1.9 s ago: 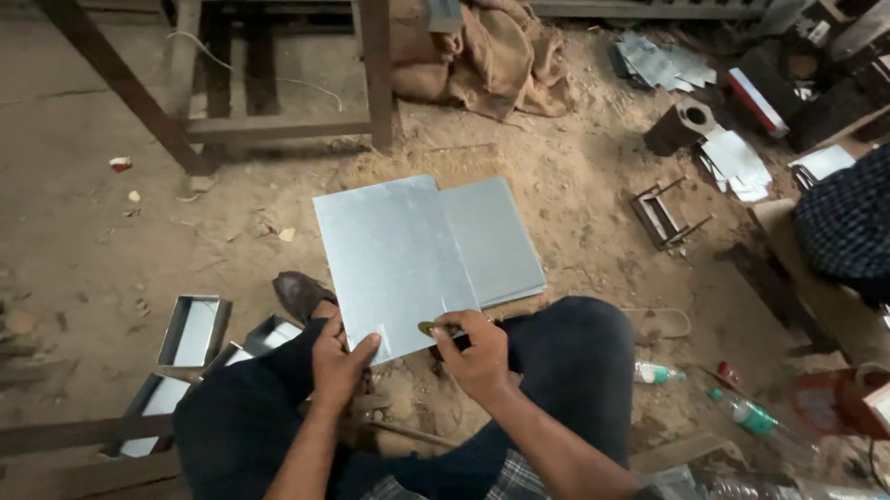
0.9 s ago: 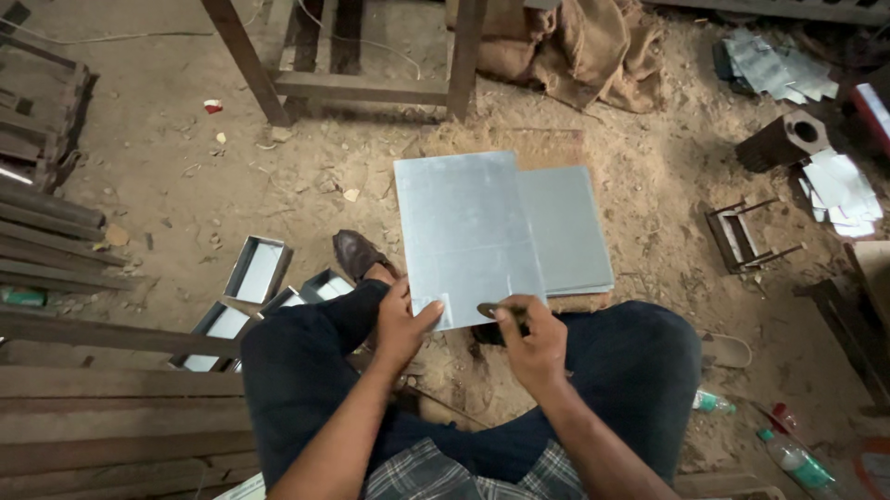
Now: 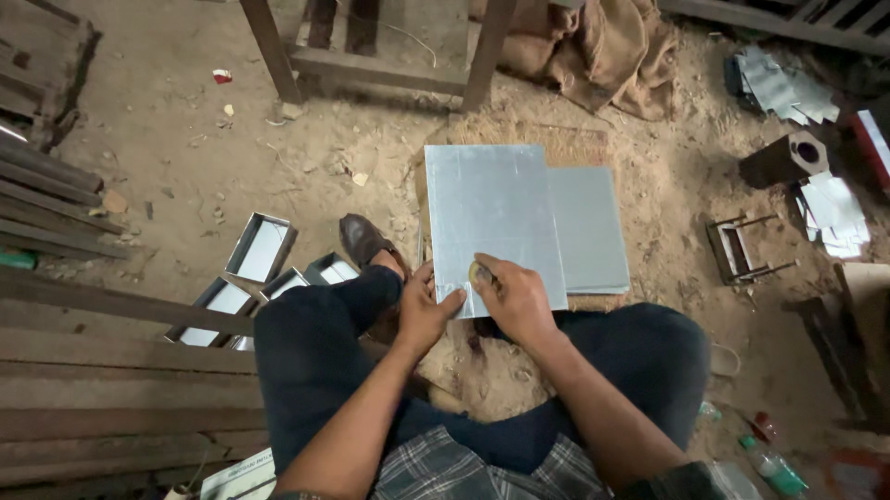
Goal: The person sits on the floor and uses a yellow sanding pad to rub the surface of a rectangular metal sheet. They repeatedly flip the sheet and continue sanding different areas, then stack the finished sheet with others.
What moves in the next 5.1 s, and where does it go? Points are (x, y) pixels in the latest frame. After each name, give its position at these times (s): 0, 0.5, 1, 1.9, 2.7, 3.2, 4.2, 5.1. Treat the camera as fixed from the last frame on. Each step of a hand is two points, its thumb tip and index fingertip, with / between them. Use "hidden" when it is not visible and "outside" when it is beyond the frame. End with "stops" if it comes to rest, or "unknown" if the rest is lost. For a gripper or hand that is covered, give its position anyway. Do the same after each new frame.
small yellow disc: (481, 275) (482, 350) (496, 337) (515, 317) (515, 314) (466, 269) (433, 281) (448, 275)
left hand: (465, 294)/(454, 265) (463, 294)/(451, 262) (466, 295)/(456, 265) (466, 327)/(437, 295) (446, 316)/(439, 295) (458, 298)/(448, 283) (456, 302)/(438, 267) (449, 297)/(434, 265)
right hand: (478, 280)/(479, 256) (485, 362)/(480, 336) (498, 350)/(504, 321) (517, 328)/(527, 300) (520, 322)/(525, 307) (469, 269)/(472, 259) (444, 286)/(443, 279) (456, 280)/(455, 275)

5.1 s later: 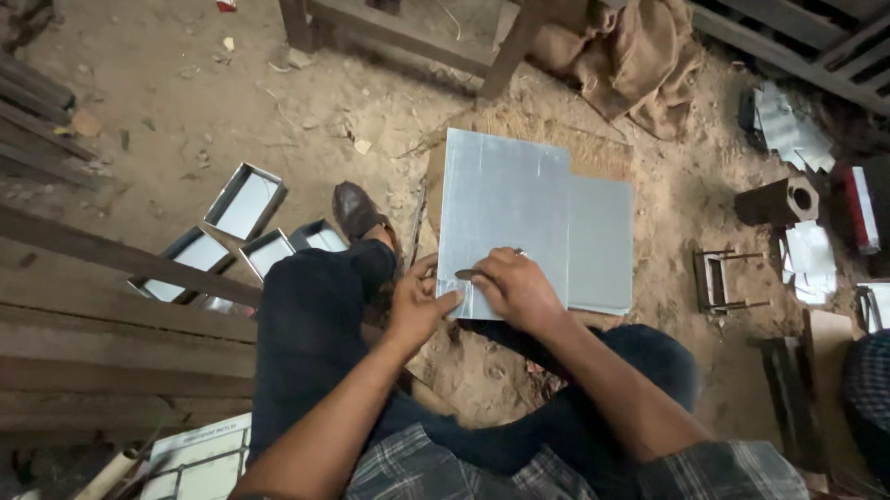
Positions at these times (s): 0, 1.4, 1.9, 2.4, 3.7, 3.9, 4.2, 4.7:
large rectangular metal sheet: (505, 224) (518, 228) (515, 226) (518, 226) (530, 247) (530, 238) (535, 240) (545, 238)
small yellow disc: (469, 274) (457, 271) (514, 273) (499, 306) (527, 354) (554, 341) (532, 360) (573, 349)
small square metal piece: (453, 299) (463, 301) (463, 293) (464, 296) (484, 325) (494, 344) (431, 237) (430, 219)
left hand: (462, 295)/(450, 257) (472, 296)/(460, 258) (468, 293)/(457, 256) (469, 292)/(459, 255) (486, 323)/(484, 328) (495, 341)/(496, 343) (433, 239)/(427, 240) (432, 218)/(422, 221)
right hand: (476, 280)/(476, 275) (464, 279)/(466, 272) (510, 282)/(519, 253) (496, 316)/(501, 294) (541, 344)/(527, 342) (567, 336)/(556, 322) (547, 355)/(535, 328) (593, 342)/(580, 323)

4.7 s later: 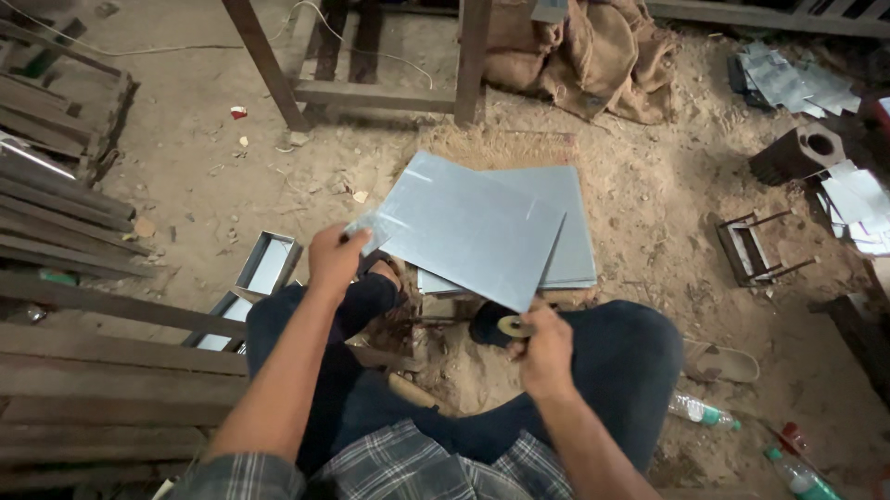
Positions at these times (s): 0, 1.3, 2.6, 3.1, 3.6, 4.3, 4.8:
large rectangular metal sheet: (467, 229) (470, 237) (462, 245) stops
small yellow disc: (515, 326) (515, 306) hidden hidden hidden hidden hidden
small square metal piece: (367, 233) (388, 291) (379, 290) (381, 289) (380, 293) (375, 282) (376, 282)
left hand: (367, 231)/(362, 236) (392, 283)/(393, 284) (383, 271)/(387, 278) (386, 269)/(391, 282) (387, 276)/(394, 285) (377, 264)/(386, 269) (378, 263)/(389, 271)
right hand: (530, 316)/(519, 301) (528, 295)/(516, 279) (542, 242)/(554, 232) (541, 240)/(555, 230) (536, 242)/(552, 229) (529, 253)/(541, 237) (526, 253)/(536, 239)

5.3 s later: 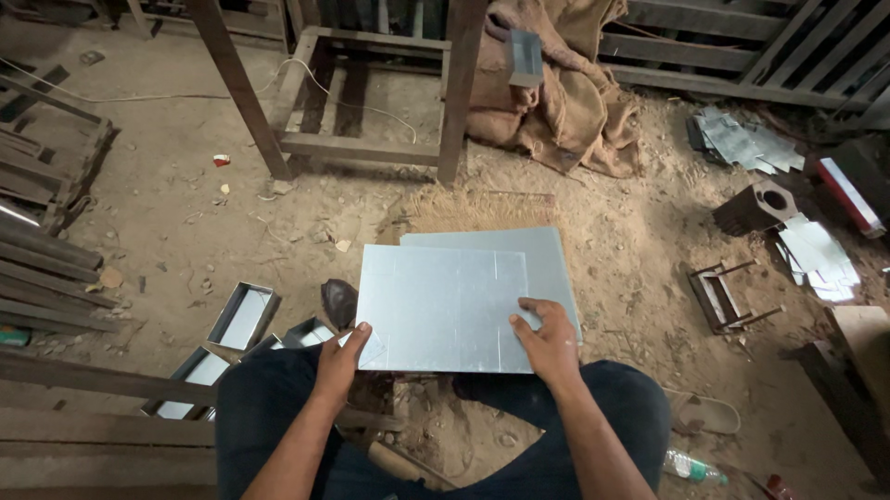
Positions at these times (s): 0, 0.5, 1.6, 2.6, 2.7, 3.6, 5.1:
large rectangular metal sheet: (445, 308) (443, 308) (446, 304) (431, 314) (429, 317) (689, 292) (613, 308)
small square metal piece: (362, 344) (360, 346) (363, 343) (351, 345) (350, 346) (339, 312) (383, 316)
left hand: (363, 326)/(371, 329) (363, 327)/(370, 329) (366, 323)/(364, 324) (353, 325)/(363, 329) (348, 322)/(360, 326) (332, 297)/(340, 304) (388, 304)/(386, 304)
right hand: (515, 319)/(523, 304) (514, 318)/(522, 302) (516, 317)/(523, 303) (506, 312)/(503, 330) (497, 321)/(490, 341) (670, 311)/(657, 313) (631, 316)/(628, 318)

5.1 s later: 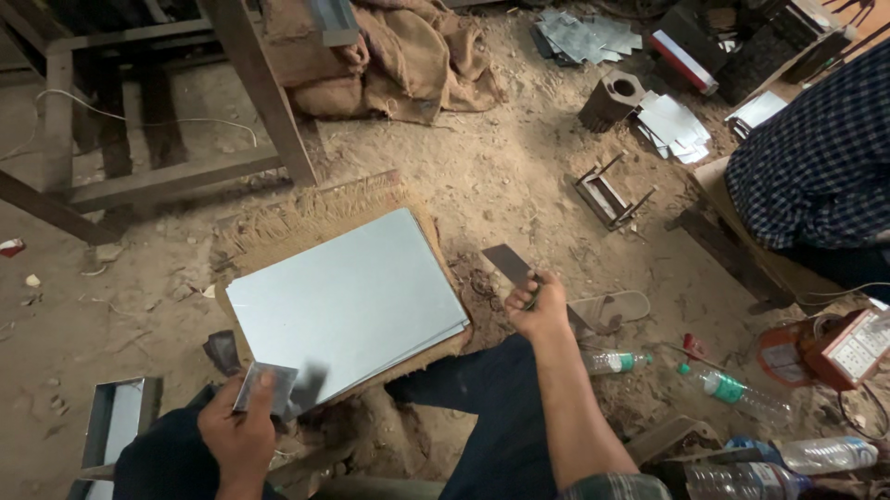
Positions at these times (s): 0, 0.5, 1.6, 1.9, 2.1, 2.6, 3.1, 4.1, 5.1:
large rectangular metal sheet: (517, 271) (526, 171) (615, 276) (627, 353) (628, 400) (634, 428) (621, 494) stops
large rectangular metal sheet: (348, 306) (348, 306) (348, 306) (348, 306) (348, 306) (348, 306) (348, 306) (357, 319) (359, 325)
small square metal piece: (267, 389) (265, 383) (225, 394) (247, 383) (252, 389) (239, 400) (255, 407) (266, 405) (261, 401)
left hand: (266, 374)/(267, 371) (261, 371)/(268, 373) (226, 392)/(231, 391) (250, 385)/(258, 394) (253, 382)/(261, 389) (244, 385)/(252, 392) (251, 400)/(263, 400) (266, 401)/(275, 401) (274, 401)/(260, 389)
right hand: (538, 271)/(535, 276) (514, 256)/(513, 265) (624, 281)/(601, 278) (644, 376)/(639, 380) (648, 404)/(647, 419) (670, 436)/(667, 443) (639, 320)/(631, 308) (429, 335)/(451, 289) (432, 342)/(446, 296)

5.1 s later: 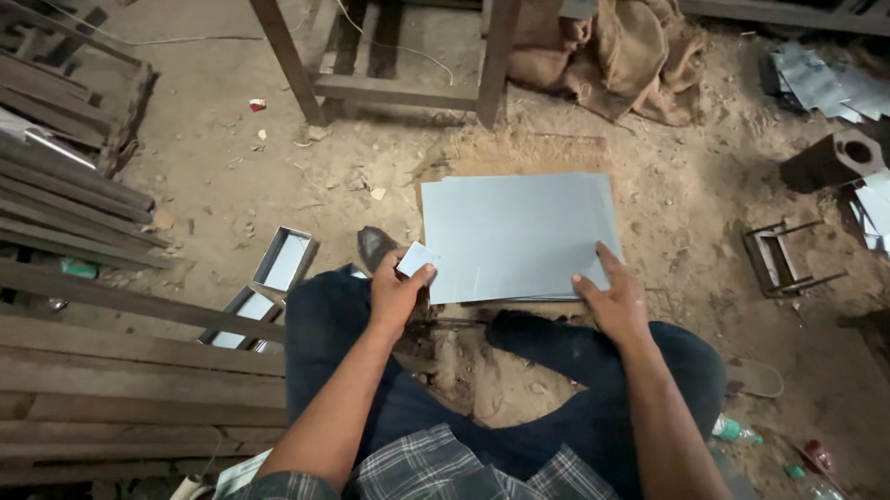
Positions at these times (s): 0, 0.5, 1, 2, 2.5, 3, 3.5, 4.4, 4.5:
small square metal piece: (419, 264) (428, 269) (435, 274) (440, 276) (443, 285) (445, 284) (444, 283) stops
left hand: (430, 267)/(419, 255) (424, 268)/(418, 265) (432, 280)/(424, 277) (429, 271)/(424, 281) (432, 275)/(431, 278) (434, 273)/(428, 278) (428, 269)/(427, 279) (440, 301)/(426, 278) (439, 300)/(427, 279)

